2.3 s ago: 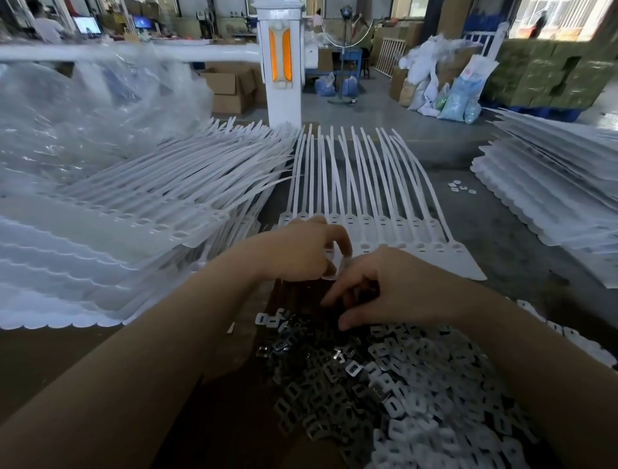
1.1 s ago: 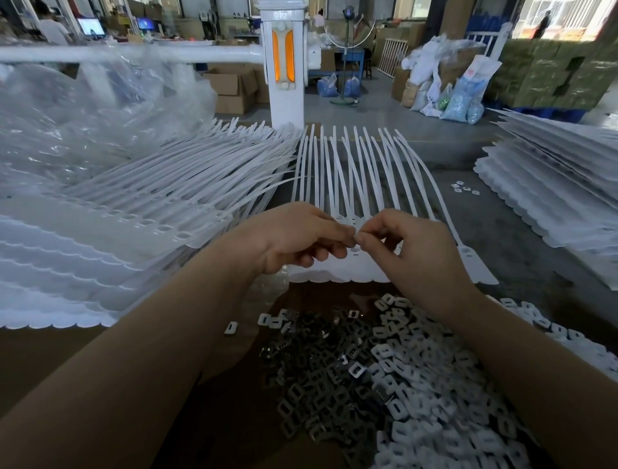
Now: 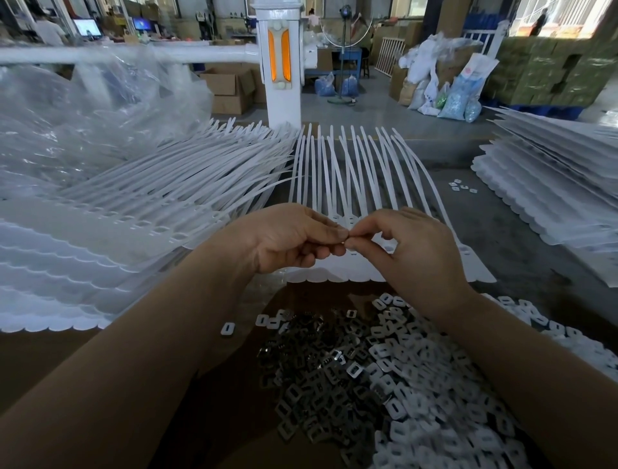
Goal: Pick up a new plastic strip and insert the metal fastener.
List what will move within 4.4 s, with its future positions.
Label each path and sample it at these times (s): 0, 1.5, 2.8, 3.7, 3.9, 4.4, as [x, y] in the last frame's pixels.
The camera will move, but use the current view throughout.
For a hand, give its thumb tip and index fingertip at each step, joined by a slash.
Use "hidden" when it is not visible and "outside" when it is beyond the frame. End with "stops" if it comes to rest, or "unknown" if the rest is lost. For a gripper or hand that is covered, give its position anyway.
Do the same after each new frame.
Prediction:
small metal fastener: [347, 237] [299, 249] stops
left hand: [346, 238]/[348, 244] [299, 241]/[295, 246] [297, 237]/[297, 242] [294, 241]/[299, 241] [295, 244]/[300, 243] [295, 246]/[302, 245]
right hand: [348, 237]/[354, 234] [352, 256]/[346, 250] stops

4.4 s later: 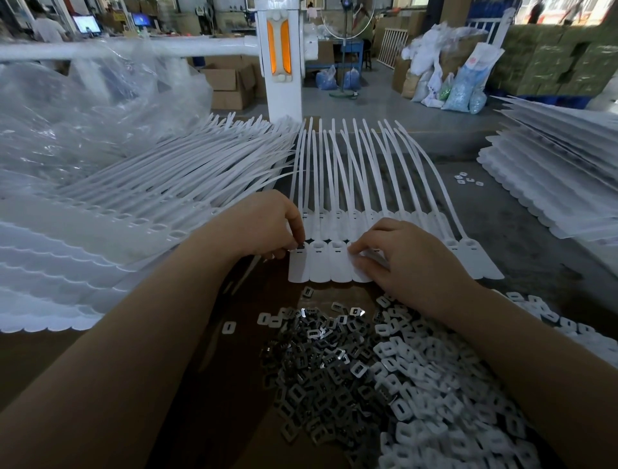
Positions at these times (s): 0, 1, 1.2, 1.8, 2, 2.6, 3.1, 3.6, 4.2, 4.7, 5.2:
left hand: [297, 242]/[304, 240] [299, 250]/[304, 245] [301, 250]/[299, 242] [300, 246]/[297, 242] [299, 250]/[290, 251] [298, 252]/[311, 235] [307, 239]/[313, 238] [308, 238]/[309, 240] [316, 218]/[326, 221] [349, 215]/[340, 229] [316, 223]/[326, 227]
right hand: [354, 251]/[348, 245] [355, 252]/[348, 245] [354, 252]/[348, 246] [353, 252]/[347, 246] [354, 254]/[349, 247] [357, 255]/[351, 246] [358, 253]/[351, 246] [357, 252]/[349, 246] [361, 253]/[346, 224] [360, 257]/[341, 234] [361, 254]/[338, 228]

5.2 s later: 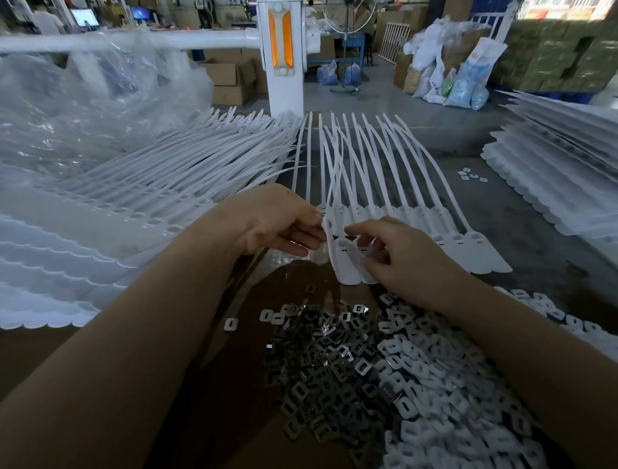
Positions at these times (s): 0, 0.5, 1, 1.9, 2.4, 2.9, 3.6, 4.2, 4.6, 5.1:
white plastic seal strip sheet: [399, 232] [399, 233] [395, 234] [394, 234] [400, 230] [397, 206] [340, 112] [237, 234] [277, 181] [360, 146]
left hand: [318, 219]/[328, 223] [350, 232]/[333, 233] [305, 253]/[317, 236] [311, 238]/[314, 241] [316, 243]/[327, 233] [321, 226]/[339, 210] [333, 205]/[354, 228] [344, 246]/[344, 247] [336, 207]/[363, 214] [333, 207]/[336, 206]
right hand: [363, 251]/[340, 224] [357, 247]/[349, 229] [363, 252]/[346, 227] [355, 251]/[346, 225] [331, 296]/[329, 219] [346, 220]/[366, 268] [343, 232]/[349, 230] [354, 227]/[338, 196] [392, 199]/[372, 185] [377, 195]/[369, 195]

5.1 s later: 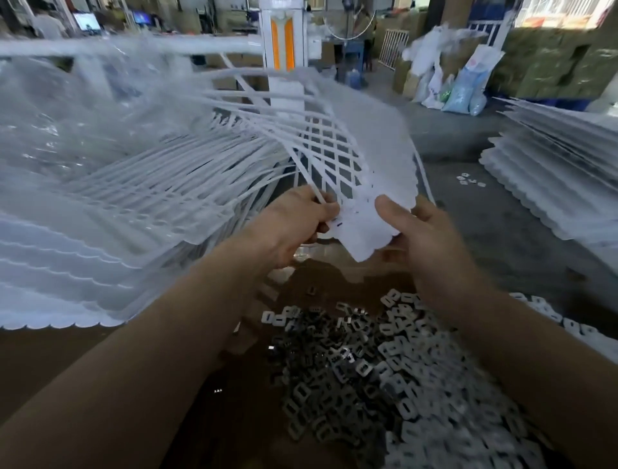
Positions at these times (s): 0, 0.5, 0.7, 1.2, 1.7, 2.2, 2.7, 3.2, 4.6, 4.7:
white plastic seal strip sheet: [362, 150] [406, 199] [392, 206] [384, 227] [392, 240] stops
small metal fastener: hidden hidden hidden hidden [348, 226] [351, 234] [353, 212] [357, 225] [298, 243] [299, 243]
left hand: [334, 209]/[338, 209] [321, 215]/[324, 219] [314, 225]/[316, 233] [306, 224]/[297, 229] [312, 183]/[346, 213] [327, 182]/[368, 229] [340, 215]/[349, 218] [353, 224]/[355, 233] [300, 235]/[296, 243] [305, 236]/[298, 242]
right hand: [378, 198]/[370, 198] [437, 182]/[418, 195] [477, 168]/[483, 179] [361, 245]/[362, 210] [370, 215]/[369, 204] [352, 238]/[356, 229] [368, 212]/[369, 217] [359, 223]/[361, 217] [359, 260]/[337, 244] [358, 260]/[337, 243]

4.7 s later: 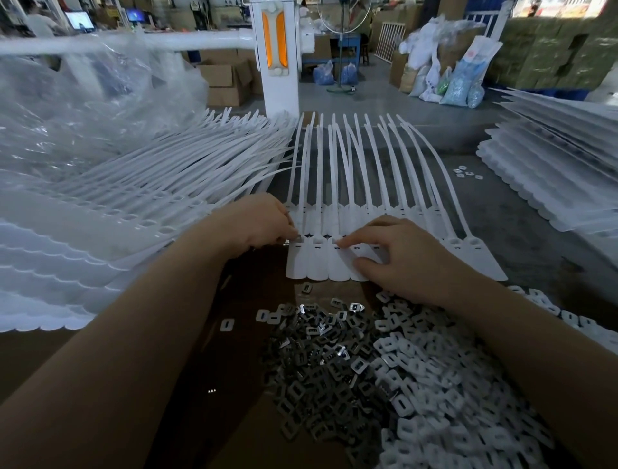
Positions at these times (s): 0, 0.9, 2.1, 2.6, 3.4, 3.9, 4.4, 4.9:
small white plastic cap: hidden hidden [385, 299] [341, 228] [301, 237] stops
left hand: [300, 233]/[293, 240] [304, 235]/[288, 240] [388, 300]/[398, 293] [344, 227]/[346, 228] [302, 229]/[296, 241] [303, 236]/[293, 238] stops
right hand: [353, 257]/[332, 241] [353, 256]/[334, 239] [366, 238]/[353, 235] [365, 237]/[350, 232] [361, 239]/[348, 234] [359, 240]/[346, 235] [334, 255]/[324, 247] [308, 279]/[305, 284]

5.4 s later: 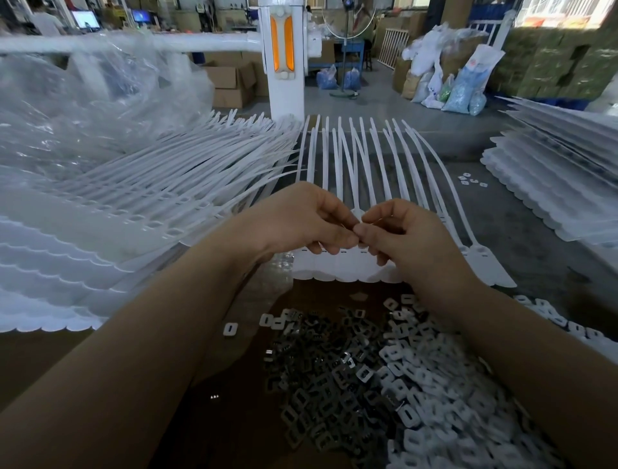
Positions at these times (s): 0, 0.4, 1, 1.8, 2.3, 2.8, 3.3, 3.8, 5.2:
small metal fastener: [357, 230] [348, 227] [352, 235] [324, 240] [326, 245] [325, 246] [323, 247] hidden hidden
small white plastic cap: hidden hidden hidden hidden hidden hidden hidden [377, 288] [359, 228]
left hand: [355, 239]/[359, 233] [343, 228]/[346, 228] [346, 229]/[349, 234] [329, 229]/[326, 237] [331, 240]/[325, 242] [330, 243]/[316, 245] [326, 237]/[317, 240] [374, 288]/[380, 283] [356, 233]/[355, 221]
right hand: [354, 226]/[361, 222] [365, 219]/[358, 221] [357, 228]/[352, 239] [356, 250]/[354, 245] [355, 249]/[352, 243] [355, 250]/[353, 244] [357, 250]/[353, 244] [368, 240]/[357, 238] [370, 223]/[367, 230]

